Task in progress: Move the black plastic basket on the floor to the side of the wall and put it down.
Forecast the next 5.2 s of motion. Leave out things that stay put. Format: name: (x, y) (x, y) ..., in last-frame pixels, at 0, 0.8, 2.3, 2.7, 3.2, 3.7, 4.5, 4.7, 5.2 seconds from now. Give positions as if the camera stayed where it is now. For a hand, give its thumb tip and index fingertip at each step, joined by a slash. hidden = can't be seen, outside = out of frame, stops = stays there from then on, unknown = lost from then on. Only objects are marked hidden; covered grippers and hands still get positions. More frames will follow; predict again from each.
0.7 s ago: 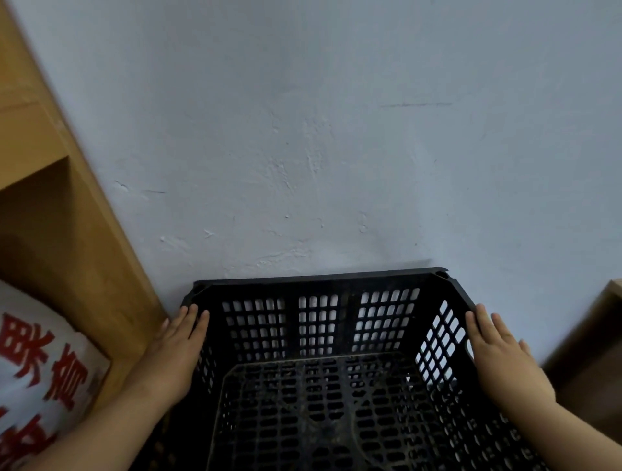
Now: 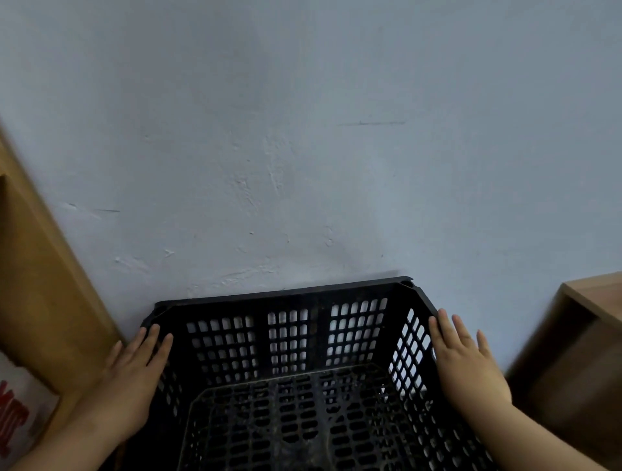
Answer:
black plastic basket: hidden outside outside outside hidden hidden (332, 279) (293, 276) (298, 313)
left hand: (139, 390)/(168, 323) (520, 349)/(504, 293) outside outside unknown
right hand: (446, 358)/(439, 312) outside outside/(609, 461) outside unknown

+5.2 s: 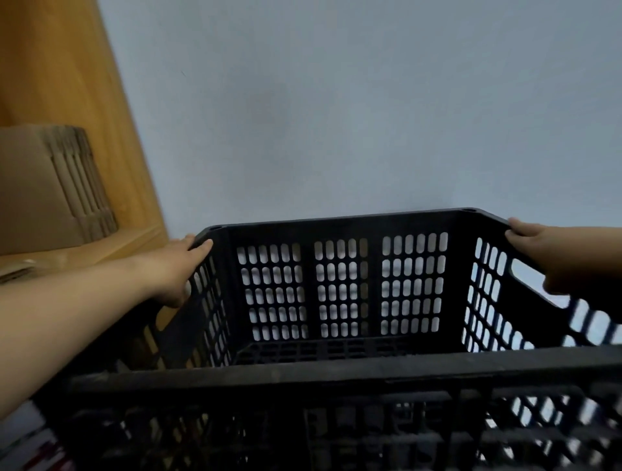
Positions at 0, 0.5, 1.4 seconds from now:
black plastic basket: (345, 345) (344, 345) (344, 323)

